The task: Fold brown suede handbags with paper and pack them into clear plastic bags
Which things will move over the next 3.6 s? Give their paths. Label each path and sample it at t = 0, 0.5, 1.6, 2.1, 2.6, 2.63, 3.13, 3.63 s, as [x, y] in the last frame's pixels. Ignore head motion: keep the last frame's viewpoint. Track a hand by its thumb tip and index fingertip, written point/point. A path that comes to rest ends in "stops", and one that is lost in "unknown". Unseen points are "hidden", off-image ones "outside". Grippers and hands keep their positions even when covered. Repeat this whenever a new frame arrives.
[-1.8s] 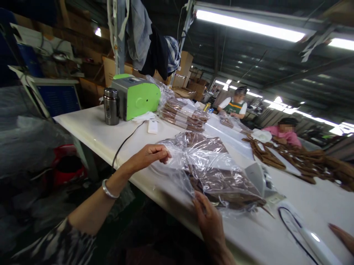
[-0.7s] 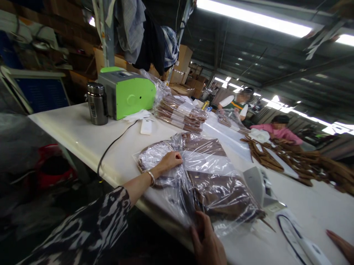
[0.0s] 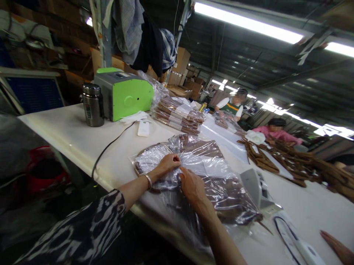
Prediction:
clear plastic bag of brown suede handbags: [196, 179] [195, 177] [184, 172] [186, 175] [194, 178] [192, 178] [190, 181] [191, 181]
strip of clear tape: hidden hidden hidden hidden [256, 190] [256, 190] [179, 161] [179, 159]
right hand: [183, 174]/[179, 171] [186, 173]/[182, 166] [272, 193]/[272, 198] [282, 205]/[285, 211] unknown

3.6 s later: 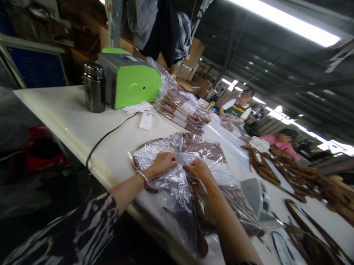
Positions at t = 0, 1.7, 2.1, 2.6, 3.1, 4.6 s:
clear plastic bag of brown suede handbags: [191, 184] [192, 179] [189, 181] [189, 176] [187, 181] [190, 186]
strip of clear tape: hidden [267, 210] [179, 158] [182, 155] [179, 157] [181, 160]
right hand: [188, 167]/[196, 167] [264, 214]/[267, 218] [180, 163]/[183, 166] [187, 161]/[187, 162] [185, 161]/[182, 154] [183, 170]/[184, 155]

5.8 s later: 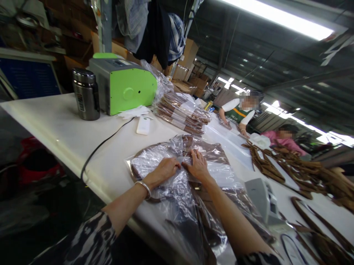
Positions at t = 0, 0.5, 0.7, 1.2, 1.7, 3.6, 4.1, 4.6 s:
clear plastic bag of brown suede handbags: [189, 185] [191, 186] [196, 187] [194, 184] [200, 187] [199, 197] [192, 192] [185, 187]
left hand: [175, 167]/[181, 169] [170, 167]/[177, 169] [181, 174]/[183, 164] [193, 195]/[193, 176] [208, 220]/[206, 196] [151, 177]/[155, 166] unknown
right hand: [184, 161]/[192, 149] [192, 162]/[199, 149] [206, 178]/[211, 163] [244, 209]/[249, 195] [288, 236]/[278, 224] [257, 208]/[255, 207] unknown

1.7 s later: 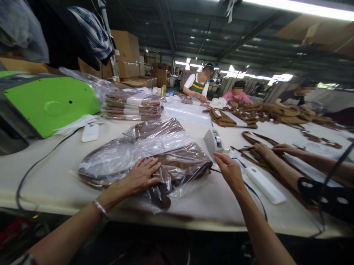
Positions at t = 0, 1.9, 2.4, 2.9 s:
clear plastic bag of brown suede handbags: [150, 158] [152, 166] [149, 166] [146, 166]
left hand: [160, 178]/[161, 163] [96, 172]/[99, 162] unknown
right hand: [215, 157]/[213, 153] [199, 151]/[203, 152] unknown

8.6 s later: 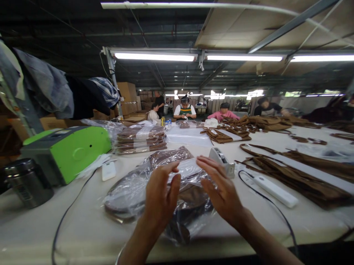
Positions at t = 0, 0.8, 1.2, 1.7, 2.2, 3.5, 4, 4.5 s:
clear plastic bag of brown suede handbags: [163, 190] [166, 188] [168, 191] [172, 191] [169, 184] [169, 182] [168, 184] [171, 181]

